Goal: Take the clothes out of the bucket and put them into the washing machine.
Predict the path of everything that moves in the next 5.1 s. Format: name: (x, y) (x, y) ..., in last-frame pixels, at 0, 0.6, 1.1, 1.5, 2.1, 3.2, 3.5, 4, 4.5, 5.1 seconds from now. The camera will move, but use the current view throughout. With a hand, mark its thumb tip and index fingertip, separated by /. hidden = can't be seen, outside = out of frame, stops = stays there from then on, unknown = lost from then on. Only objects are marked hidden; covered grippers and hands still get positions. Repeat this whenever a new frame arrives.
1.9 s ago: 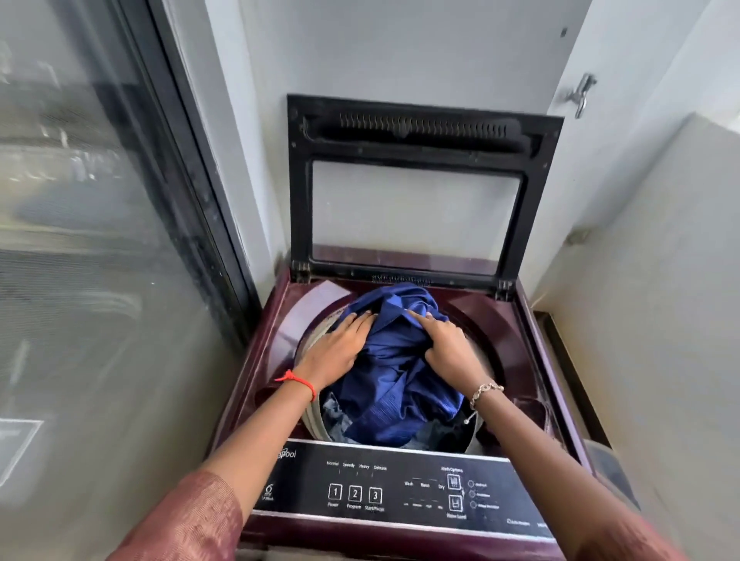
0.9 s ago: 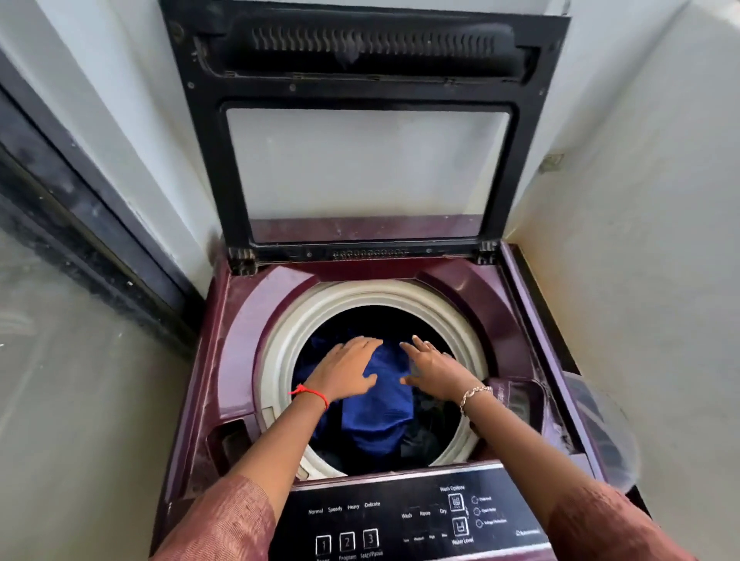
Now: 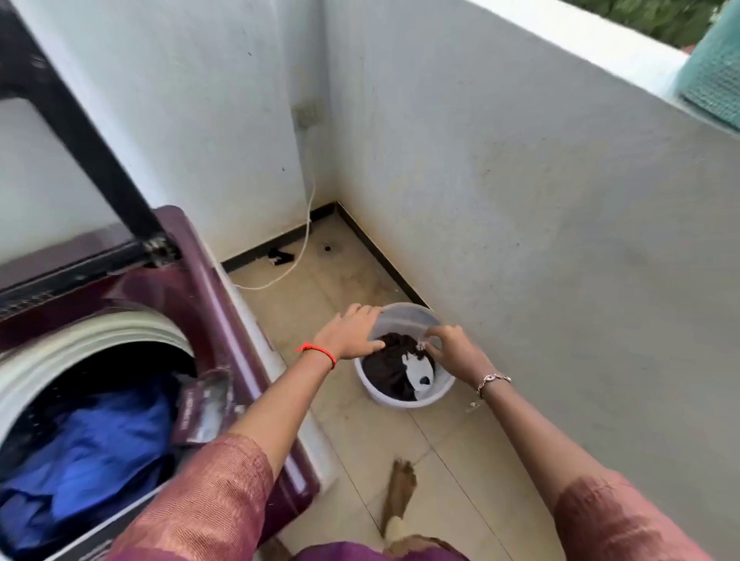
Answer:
brown and white clothes: (399, 367) (399, 367) (399, 367) (399, 367) (397, 360) (396, 361) (401, 347) (413, 310) (391, 311) outside
left hand: (383, 341)/(380, 307) (393, 343)/(400, 317) (389, 357)/(395, 330) (386, 374)/(389, 344) (389, 387)/(382, 347) (383, 367)/(384, 342) (384, 355)/(388, 326) (385, 323)/(396, 282) (342, 351)/(356, 268) outside
right hand: (427, 345)/(427, 346) (453, 356)/(456, 344) (425, 370)/(433, 353) (414, 374)/(429, 354) (403, 388)/(400, 354) (419, 377)/(401, 358) (427, 362)/(410, 343) (455, 333)/(426, 305) (457, 322)/(412, 283) (167, 409)/outside

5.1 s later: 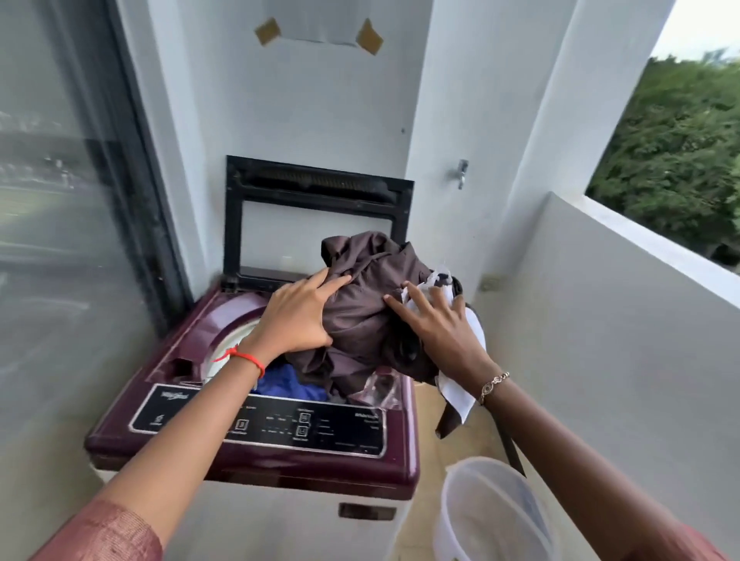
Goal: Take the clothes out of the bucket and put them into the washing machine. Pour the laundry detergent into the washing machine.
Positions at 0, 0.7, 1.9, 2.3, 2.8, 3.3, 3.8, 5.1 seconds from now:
brown and white clothes: (379, 318) (286, 333) (303, 374) (299, 369) stops
left hand: (328, 337)/(350, 272) (252, 354)/(270, 308) (287, 383)/(295, 349) (291, 377)/(300, 352) (290, 378)/(297, 354) (377, 357)/(385, 350) (570, 400)/(578, 395) outside
right hand: (436, 330)/(398, 296) (337, 356)/(316, 331) (336, 398)/(327, 374) (335, 382)/(332, 367) (316, 377)/(322, 373) (397, 354)/(398, 366) (618, 421)/(617, 436) outside

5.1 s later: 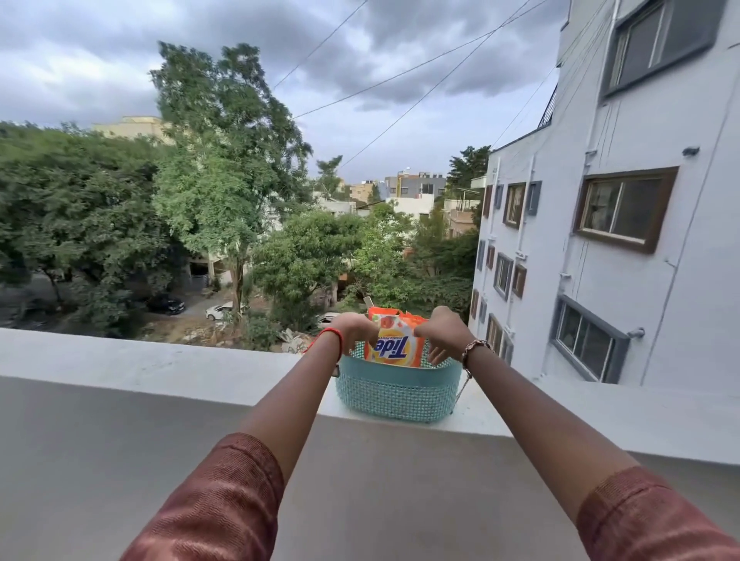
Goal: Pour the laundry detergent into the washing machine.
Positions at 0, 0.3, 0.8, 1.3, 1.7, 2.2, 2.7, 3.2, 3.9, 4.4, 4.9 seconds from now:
orange Tide detergent packet: (394, 341) (394, 339) (408, 321) (424, 348) hidden hidden hidden hidden hidden hidden hidden
metal spoon: (369, 302) (370, 300) (372, 276) (348, 275) hidden hidden hidden hidden hidden hidden hidden
left hand: (370, 341)/(370, 343) (370, 338)/(377, 346) (370, 306)/(382, 307) (338, 314)/(332, 306) outside unknown
right hand: (422, 335)/(429, 343) (415, 344)/(420, 349) (437, 314)/(430, 323) (423, 310)/(429, 324) outside unknown

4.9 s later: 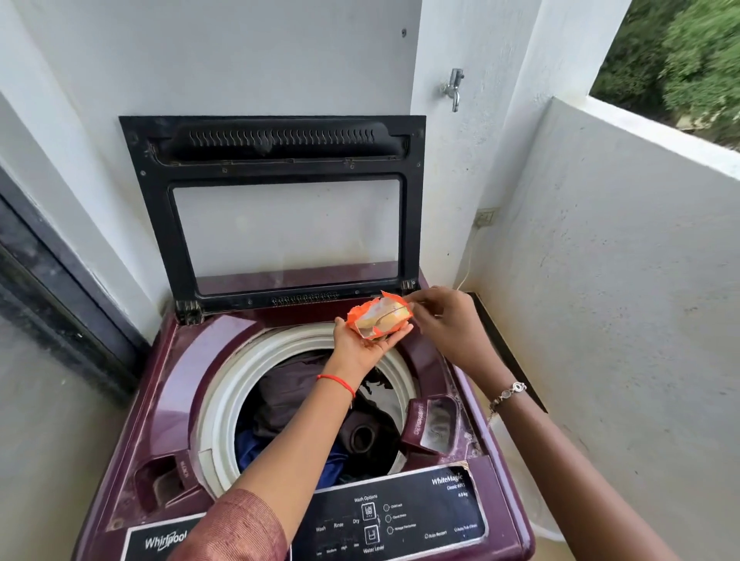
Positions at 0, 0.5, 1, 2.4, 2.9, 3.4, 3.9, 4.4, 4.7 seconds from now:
orange Tide detergent packet: (379, 316) (386, 299) (390, 300) (397, 316) (401, 323) (401, 327) (390, 333) (385, 341) (382, 342)
metal spoon: (405, 304) (393, 306) (405, 308) (442, 343) (447, 352) (452, 356) (479, 392) (481, 436) (476, 442)
left hand: (351, 308)/(389, 307) (346, 300)/(390, 295) (351, 297)/(398, 293) (355, 308)/(397, 314) (359, 314)/(402, 324) (361, 318)/(403, 328) (353, 326)/(395, 331) (353, 331)/(391, 340) (353, 331)/(389, 341)
right hand: (412, 303)/(401, 301) (418, 311)/(397, 300) (420, 318)/(409, 312) (470, 348)/(499, 349) (478, 360)/(510, 364) (484, 367)/(517, 373) (519, 416)/(554, 425) (516, 460)/(537, 474) (507, 459)/(516, 469)

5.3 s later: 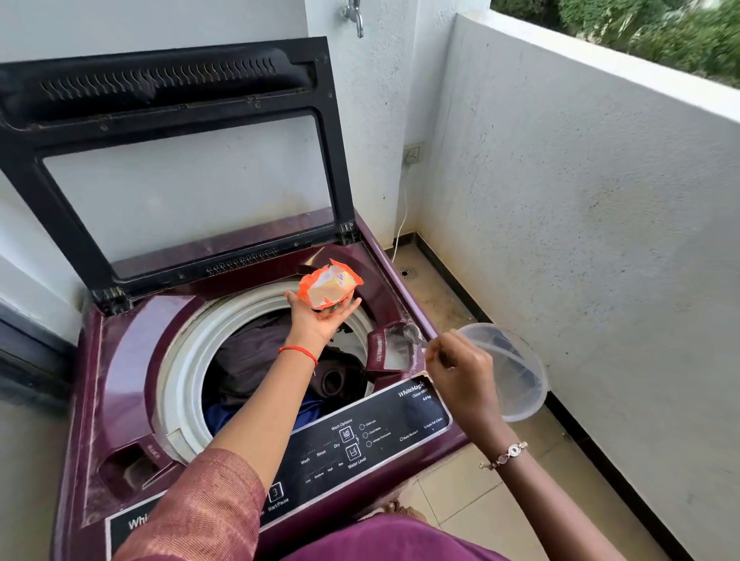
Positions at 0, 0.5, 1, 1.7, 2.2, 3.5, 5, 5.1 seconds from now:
orange Tide detergent packet: (328, 286) (331, 289) (339, 281) (339, 274) (348, 284) (332, 288) (476, 245) (522, 246)
metal spoon: (421, 341) (384, 282) (348, 282) (377, 286) (412, 295) (423, 312) (548, 212) (598, 210)
left hand: (295, 283)/(335, 286) (294, 285)/(338, 284) (298, 275)/(344, 276) (297, 271)/(340, 273) (310, 280)/(352, 284) (289, 287)/(332, 291) (438, 248)/(442, 235) (478, 244)/(470, 227)
right hand: (436, 354)/(431, 358) (407, 279)/(415, 286) (360, 307)/(350, 312) (403, 289)/(429, 289) (452, 306)/(480, 310) (439, 313)/(439, 318) (502, 229)/(501, 229) (547, 227)/(546, 228)

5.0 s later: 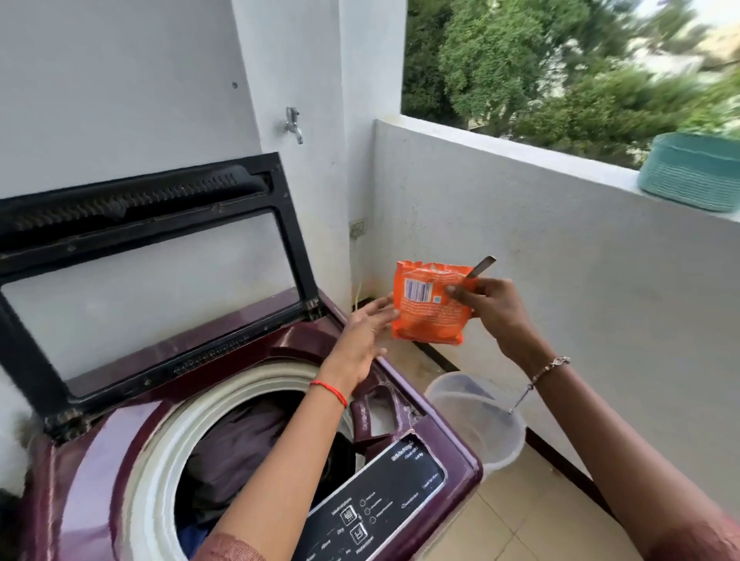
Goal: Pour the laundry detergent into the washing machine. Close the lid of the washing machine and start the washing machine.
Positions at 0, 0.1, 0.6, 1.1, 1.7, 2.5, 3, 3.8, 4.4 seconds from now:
orange Tide detergent packet: (431, 303) (467, 298) (635, 240) (730, 178) (738, 126) (711, 159) (726, 149) (726, 149) hidden
metal spoon: (480, 268) (515, 262) (641, 204) (694, 127) (717, 84) (695, 126) (698, 125) (698, 125) hidden
left hand: (401, 312)/(401, 299) (432, 302)/(422, 288) (627, 269)/(641, 240) (720, 177)/(736, 173) (711, 127)/(715, 128) (677, 152)/(678, 163) (701, 118)/(697, 125) (528, 311)/(524, 312) (298, 513)/(302, 507)
right hand: (449, 287)/(448, 287) (482, 281)/(482, 281) (629, 235)/(629, 241) outside outside outside outside (559, 303)/(553, 309) (361, 479)/(372, 490)

